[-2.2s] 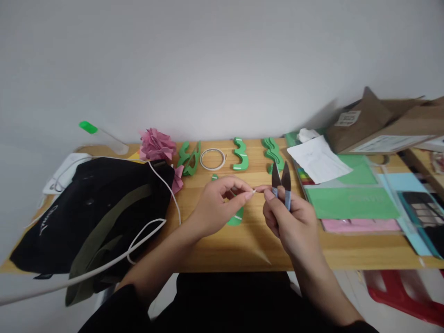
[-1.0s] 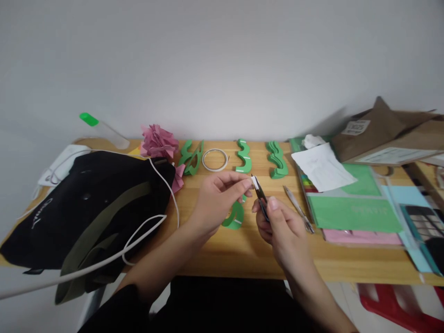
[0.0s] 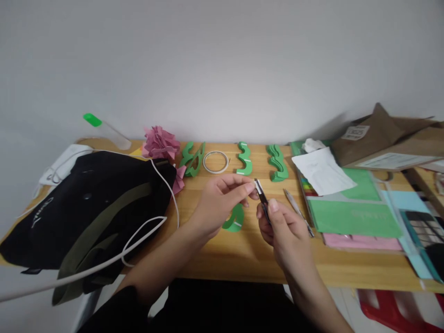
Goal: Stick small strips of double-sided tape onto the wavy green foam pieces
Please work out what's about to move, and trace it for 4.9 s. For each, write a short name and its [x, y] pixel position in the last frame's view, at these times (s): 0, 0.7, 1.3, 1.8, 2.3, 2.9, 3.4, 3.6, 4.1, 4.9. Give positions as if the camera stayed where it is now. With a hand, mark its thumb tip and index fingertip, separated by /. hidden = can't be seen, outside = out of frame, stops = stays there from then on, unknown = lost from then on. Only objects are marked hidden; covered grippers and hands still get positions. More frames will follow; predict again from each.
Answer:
blue-handled thread snips: [264, 203] [271, 206] [265, 220] [281, 206] [282, 206] [277, 209] [276, 210] [276, 211] [277, 205] [255, 185]
small white tape strip: [259, 188] [255, 198] [251, 206] [248, 205] [258, 212] [262, 202] [262, 203] [261, 203] [260, 201] [242, 188]
small white tape strip: hidden [247, 189] [247, 176] [240, 181] hidden hidden hidden hidden hidden hidden
left hand: [259, 186]/[257, 188] [251, 184]/[248, 190] [251, 202]/[246, 177] [244, 201]/[237, 181] [225, 227]/[228, 202] [233, 275]/[236, 239] [233, 279]/[236, 241] stops
right hand: [269, 201]/[259, 221] [276, 207]/[261, 222] [262, 222]/[262, 224] [261, 209]/[257, 205] [263, 210]/[264, 215] [266, 208]/[266, 207] [265, 209]/[265, 208] [265, 210]/[264, 208] [264, 203]/[265, 208] [242, 186]/[244, 195]

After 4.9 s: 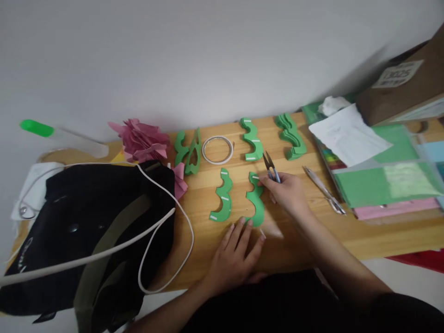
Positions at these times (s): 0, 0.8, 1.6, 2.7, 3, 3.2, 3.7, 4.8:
blue-handled thread snips: [272, 170] [265, 172] [263, 184] [298, 227] [292, 219] [288, 203] [283, 199] [282, 199]
wavy green foam piece: [255, 198] [256, 199] [255, 200] [262, 207] [262, 207] [256, 200] [255, 198] [254, 196]
small white tape strip: hidden hidden hidden [271, 231] [269, 226] [269, 208] [266, 203] [265, 203]
left hand: [267, 274]/[263, 236] [267, 273]/[263, 236] [265, 272]/[261, 236] [261, 262]/[265, 230] [259, 254]/[258, 226] [271, 275]/[265, 236] [272, 280]/[267, 238] [269, 275]/[266, 238]
right hand: [257, 176]/[259, 184] [257, 177]/[258, 185] [258, 185]/[257, 177] [280, 236]/[275, 239] [278, 227]/[277, 232] [275, 212]/[277, 219] [271, 203]/[274, 212] [269, 203]/[270, 211]

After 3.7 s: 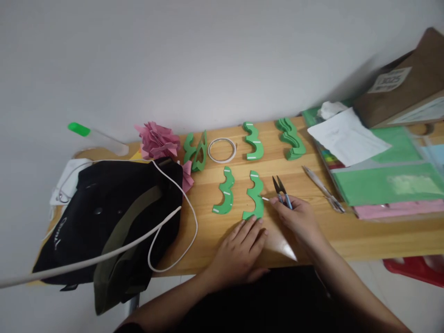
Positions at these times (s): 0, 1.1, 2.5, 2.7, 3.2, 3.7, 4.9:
blue-handled thread snips: [282, 194] [281, 195] [268, 193] [268, 193] [268, 193] [268, 193] [293, 193]
left hand: [270, 272]/[266, 233] [268, 268]/[265, 232] [272, 266]/[265, 230] [276, 251]/[260, 213] [273, 234]/[254, 197] [275, 235]/[255, 199] [216, 169]/[212, 165]
right hand: [270, 198]/[273, 208] [268, 199]/[269, 207] [261, 198]/[268, 209] [261, 198]/[266, 208] [262, 198]/[267, 209] [261, 197]/[268, 209] [281, 196]/[277, 203]

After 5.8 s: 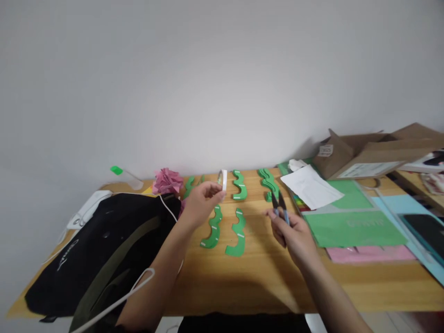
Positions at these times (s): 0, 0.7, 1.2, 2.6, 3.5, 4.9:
blue-handled thread snips: [280, 210] [270, 193] hidden [261, 222] [263, 222] [270, 224]
roll of white double-sided tape: [223, 181] [237, 239] [230, 262] [224, 257] [224, 261] [213, 183]
small white tape strip: hidden hidden hidden hidden [243, 209] [254, 211]
left hand: [223, 191]/[223, 192] [244, 244]/[239, 217] [240, 244]/[236, 238] [236, 245]/[233, 248] [238, 248]/[234, 245] [230, 190]/[228, 182]
right hand: [267, 209]/[261, 214] [244, 204]/[248, 206] unknown

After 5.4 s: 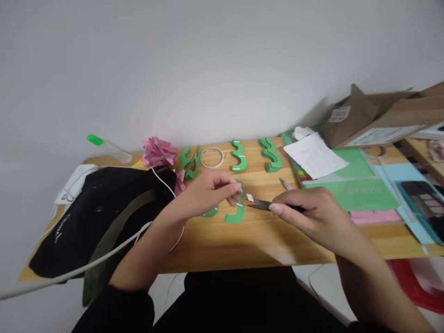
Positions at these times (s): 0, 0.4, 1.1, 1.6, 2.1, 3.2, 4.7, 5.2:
blue-handled thread snips: [271, 206] [271, 216] [271, 198] [267, 197] [266, 194] [265, 200] [252, 231] [252, 236]
small white tape strip: [250, 197] [249, 205] [252, 180] [257, 183] [256, 181] [254, 191] [237, 226] [236, 229]
left hand: [244, 189]/[243, 201] [249, 199]/[246, 206] [248, 178]/[246, 183] [251, 181]/[253, 183] [251, 179]/[253, 182] [251, 187]/[247, 193] [233, 224]/[229, 201] [230, 226]/[228, 203]
right hand: [267, 206]/[278, 223] [266, 220]/[274, 227] [279, 193]/[263, 208] [271, 195]/[260, 210] [270, 193]/[261, 209] [264, 195]/[266, 217] [247, 237]/[257, 234] [246, 244]/[258, 238]

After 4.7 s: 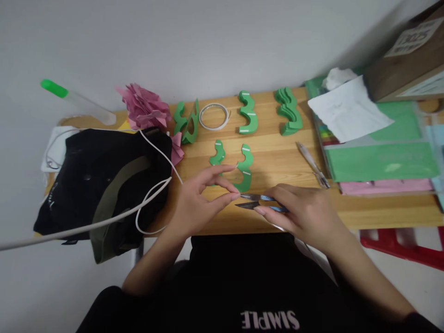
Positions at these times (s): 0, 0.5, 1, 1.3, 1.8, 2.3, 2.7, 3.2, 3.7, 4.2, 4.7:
blue-handled thread snips: [262, 202] [262, 206] [258, 196] [262, 196] [267, 187] [251, 185] stops
small white tape strip: [246, 196] [244, 198] [239, 203] [243, 201] [249, 190] [234, 189] stops
small white tape strip: [237, 166] [233, 173] [230, 179] [237, 189] [247, 204] [247, 205] [248, 203] [248, 202] [247, 203] [244, 202] [244, 199]
left hand: [241, 195]/[237, 168] [237, 196]/[236, 171] [236, 201]/[229, 179] [231, 211]/[235, 199] [240, 229]/[244, 210] [239, 229]/[244, 209] [240, 229]/[246, 208] [240, 229]/[246, 207] [241, 229]/[245, 207] [243, 231]/[244, 206] [246, 229]/[244, 203]
right hand: [258, 208]/[267, 204] [255, 215]/[267, 207] [242, 203]/[246, 206] [245, 201]/[250, 206] [253, 187]/[263, 199] [240, 186]/[248, 199] [236, 187]/[246, 196] [235, 188]/[240, 194] [236, 188]/[242, 195] [236, 188]/[248, 199] [236, 188]/[244, 198]

